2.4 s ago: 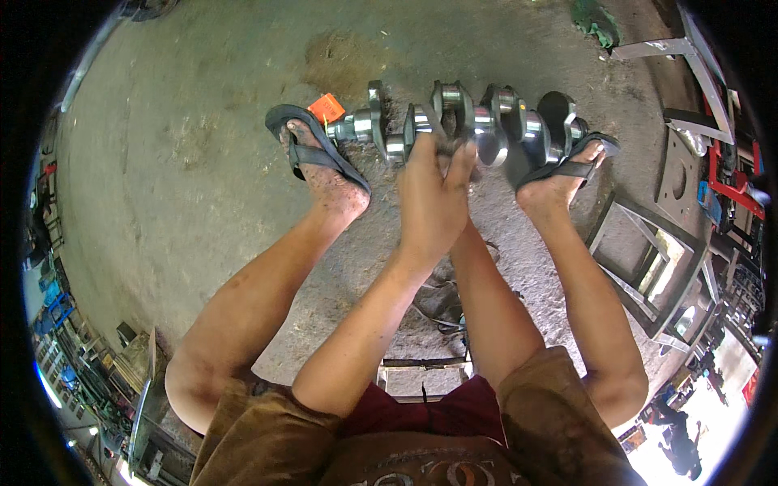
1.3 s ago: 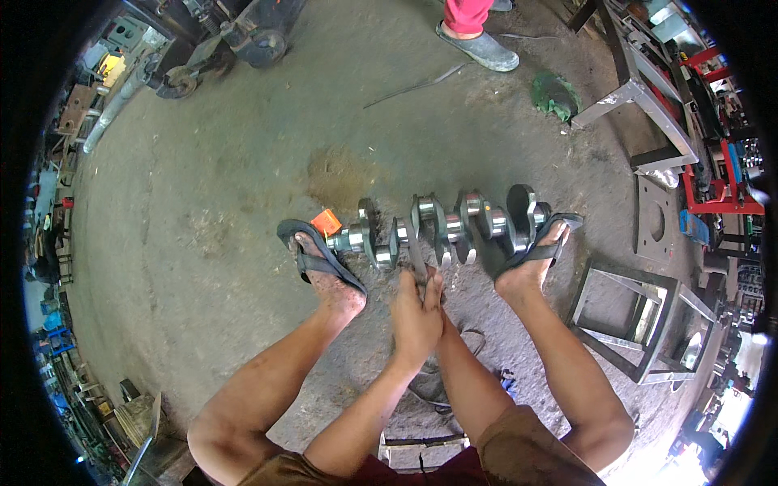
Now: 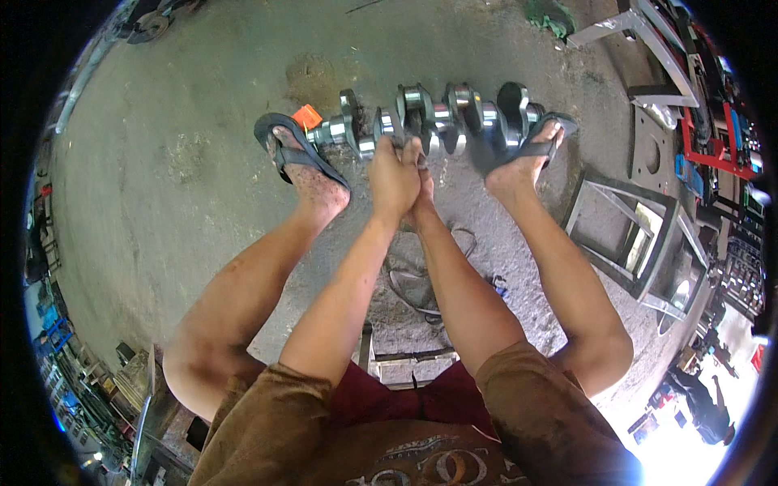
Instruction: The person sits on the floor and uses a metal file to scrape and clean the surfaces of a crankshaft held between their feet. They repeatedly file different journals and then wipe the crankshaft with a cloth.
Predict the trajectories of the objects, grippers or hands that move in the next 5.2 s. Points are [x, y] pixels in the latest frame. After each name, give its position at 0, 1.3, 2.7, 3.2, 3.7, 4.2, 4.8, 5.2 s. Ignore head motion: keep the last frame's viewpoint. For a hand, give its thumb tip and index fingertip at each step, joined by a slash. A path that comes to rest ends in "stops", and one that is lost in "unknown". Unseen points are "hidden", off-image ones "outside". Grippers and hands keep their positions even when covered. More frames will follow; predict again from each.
grey abrasive strip: [401, 136] [409, 169] [390, 147] [401, 166] [407, 142] [411, 181] [438, 277] [358, 242]
left hand: [414, 139]/[400, 155] [405, 130]/[392, 140] [395, 155]/[390, 166] [391, 133]/[382, 145] [431, 141]/[413, 150] [407, 100]/[404, 104] [381, 266]/[360, 250] [286, 220]/[275, 211]
right hand: [393, 165]/[390, 168] [405, 216]/[414, 212] [378, 167]/[379, 169] [396, 215]/[405, 212] [385, 170]/[387, 175] [407, 235]/[420, 229] [489, 300]/[497, 310] [427, 277]/[439, 269]

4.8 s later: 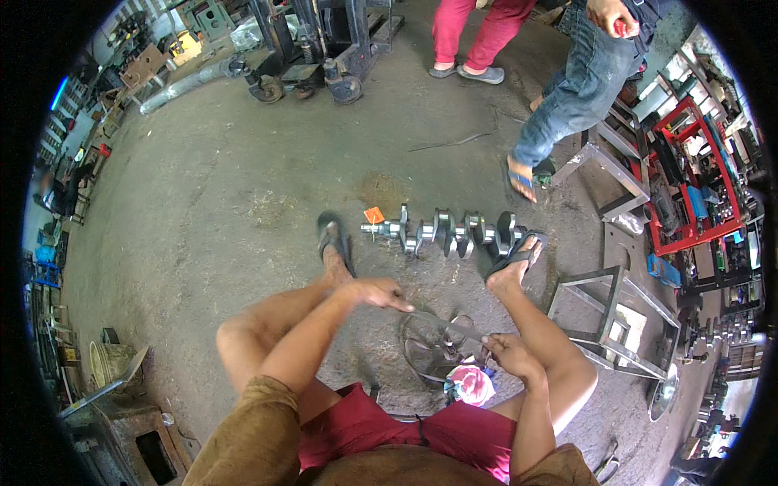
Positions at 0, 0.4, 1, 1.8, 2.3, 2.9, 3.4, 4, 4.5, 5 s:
steel crankshaft with tag: [447, 232] [447, 232] [447, 232] [449, 248] [448, 248] [445, 240] stops
grey abrasive strip: [447, 324] [389, 309] [400, 290] [392, 281] [393, 289] [397, 274] [398, 269] [400, 252] [407, 276] [397, 259]
left hand: [411, 309]/[394, 305] [343, 277]/[334, 271] [380, 228]/[373, 224] [390, 254]/[384, 260] [390, 253]/[392, 258] [389, 233]/[388, 237] [384, 213]/[384, 223] [403, 251]/[406, 265] [390, 239]/[396, 252] [398, 256]/[404, 269]
right hand: [482, 340]/[488, 355] [435, 345]/[444, 344] [403, 292]/[401, 293] [394, 279]/[396, 278] [393, 284]/[392, 285] [397, 300]/[395, 308] [399, 290]/[393, 295] [395, 273]/[391, 274] [403, 307]/[405, 309] [394, 275]/[392, 277]

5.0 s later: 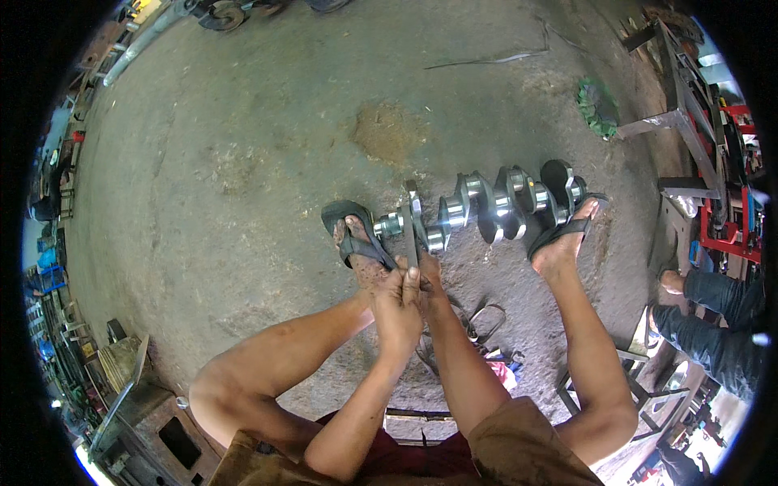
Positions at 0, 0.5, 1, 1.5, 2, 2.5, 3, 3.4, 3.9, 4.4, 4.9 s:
grey abrasive strip: [410, 241] [424, 268] [410, 239] [424, 275] [406, 229] [423, 277] [414, 247] [420, 265] [419, 268] [407, 235] [418, 268]
left hand: [412, 258]/[420, 272] [404, 219]/[410, 233] [416, 251]/[418, 267] [410, 224]/[413, 238] [414, 234]/[409, 252] [412, 230]/[411, 241] [405, 211]/[404, 230] [415, 242]/[412, 253] [391, 178]/[401, 192] [406, 244]/[416, 259] [392, 180]/[401, 191]
right hand: [406, 253]/[403, 254] [419, 314]/[421, 313] [408, 255]/[400, 258] [415, 308]/[416, 302] [399, 260]/[398, 264] [410, 301]/[414, 297] [399, 259]/[396, 264] [408, 281]/[407, 280] [413, 328]/[422, 327] [410, 275]/[406, 278] [411, 330]/[420, 329]

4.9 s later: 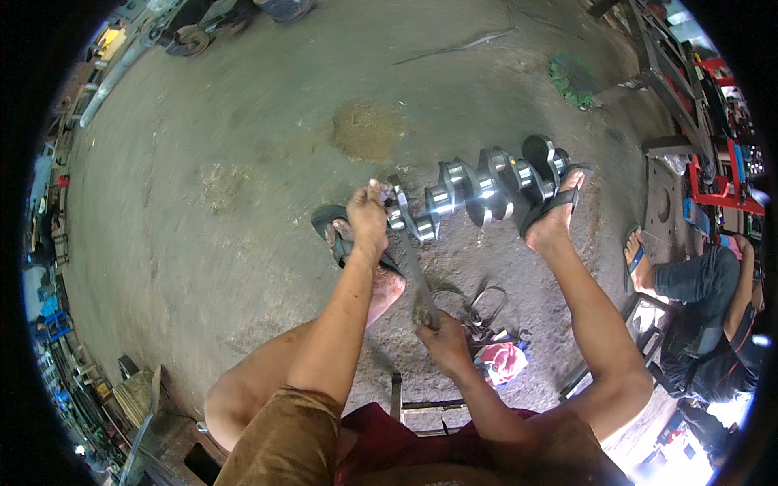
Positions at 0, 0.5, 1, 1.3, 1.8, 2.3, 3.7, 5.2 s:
grey abrasive strip: [412, 260] [402, 230] [413, 252] [406, 227] [425, 264] [407, 224] [420, 258] [408, 242]
left hand: [375, 178]/[385, 187] [402, 240]/[411, 255] [365, 172]/[381, 181] [416, 238]/[425, 254] [393, 203]/[404, 212] [418, 229]/[424, 241] [410, 230]/[409, 241] [398, 202]/[404, 217]
right hand: [414, 322]/[423, 320] [411, 261]/[403, 265] [412, 298]/[418, 298] [409, 246]/[398, 248] [428, 307]/[429, 304] [414, 248]/[407, 257] [415, 286]/[417, 281] [397, 265]/[402, 263]

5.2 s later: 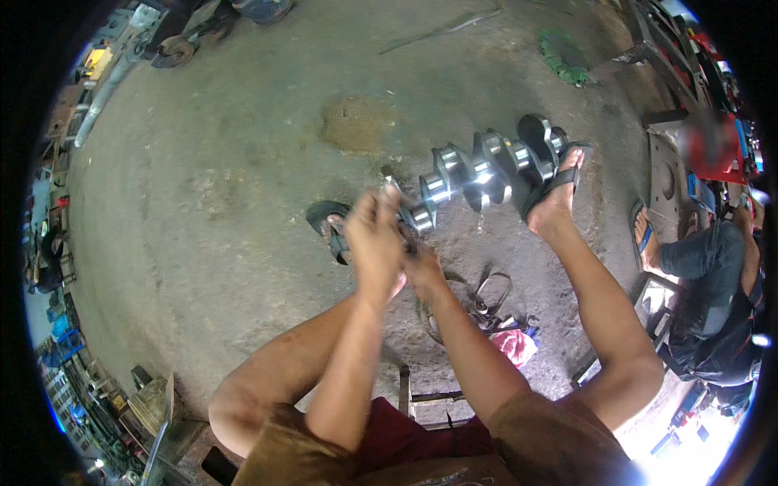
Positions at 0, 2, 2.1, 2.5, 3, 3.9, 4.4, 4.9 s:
steel crankshaft with tag: [463, 177] [463, 177] [463, 177] [460, 179] [460, 192] [462, 228] [460, 181] [460, 181]
grey abrasive strip: [405, 233] [526, 281] [524, 275] [561, 206] [545, 217] [568, 184] [492, 307] [473, 352]
left hand: [390, 193]/[398, 208] [389, 265]/[393, 266] [389, 266]/[394, 269] [336, 212]/[348, 213] [327, 213]/[342, 211] [329, 223]/[326, 227] [459, 288]/[471, 299] [442, 320]/[450, 320]
right hand: [396, 256]/[402, 254] [589, 275]/[576, 286] [607, 260]/[595, 270] [601, 161]/[591, 163] [567, 146]/[559, 148] [586, 208]/[578, 212] [511, 301]/[503, 308] [494, 381]/[491, 385]

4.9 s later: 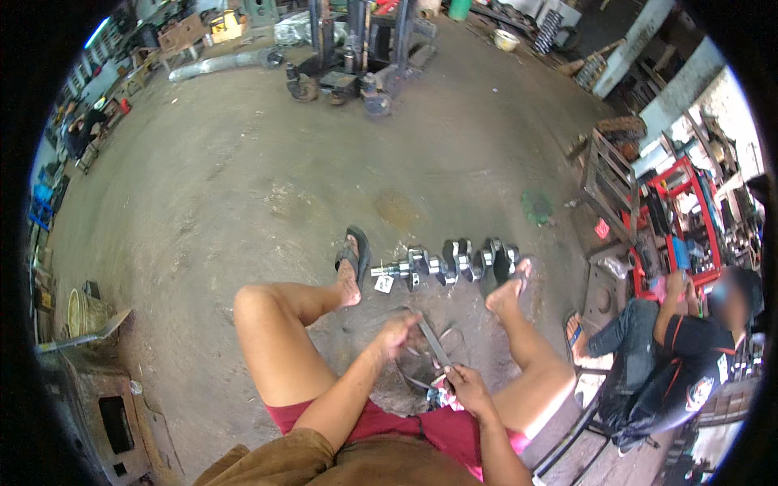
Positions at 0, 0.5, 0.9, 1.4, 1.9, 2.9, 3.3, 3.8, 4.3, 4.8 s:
grey abrasive strip: [434, 344] [404, 353] [399, 323] [404, 332] [404, 340] [392, 298] [400, 274] [406, 248] [405, 259] [409, 275]
left hand: [420, 313]/[424, 319] [396, 310]/[399, 315] [386, 291]/[389, 294] [389, 283]/[390, 289] [406, 310]/[404, 311] [397, 270]/[398, 277] [397, 227]/[395, 226] [420, 236]/[424, 246] [409, 263]/[412, 278] [413, 230]/[407, 237]
right hand: [445, 370]/[441, 381] [422, 378]/[426, 386] [438, 371]/[441, 371] [439, 380]/[443, 378] [408, 321]/[403, 323] [395, 289]/[394, 292] [398, 323]/[393, 330] [398, 291]/[393, 295] [396, 302]/[396, 301] [394, 307]/[396, 309]

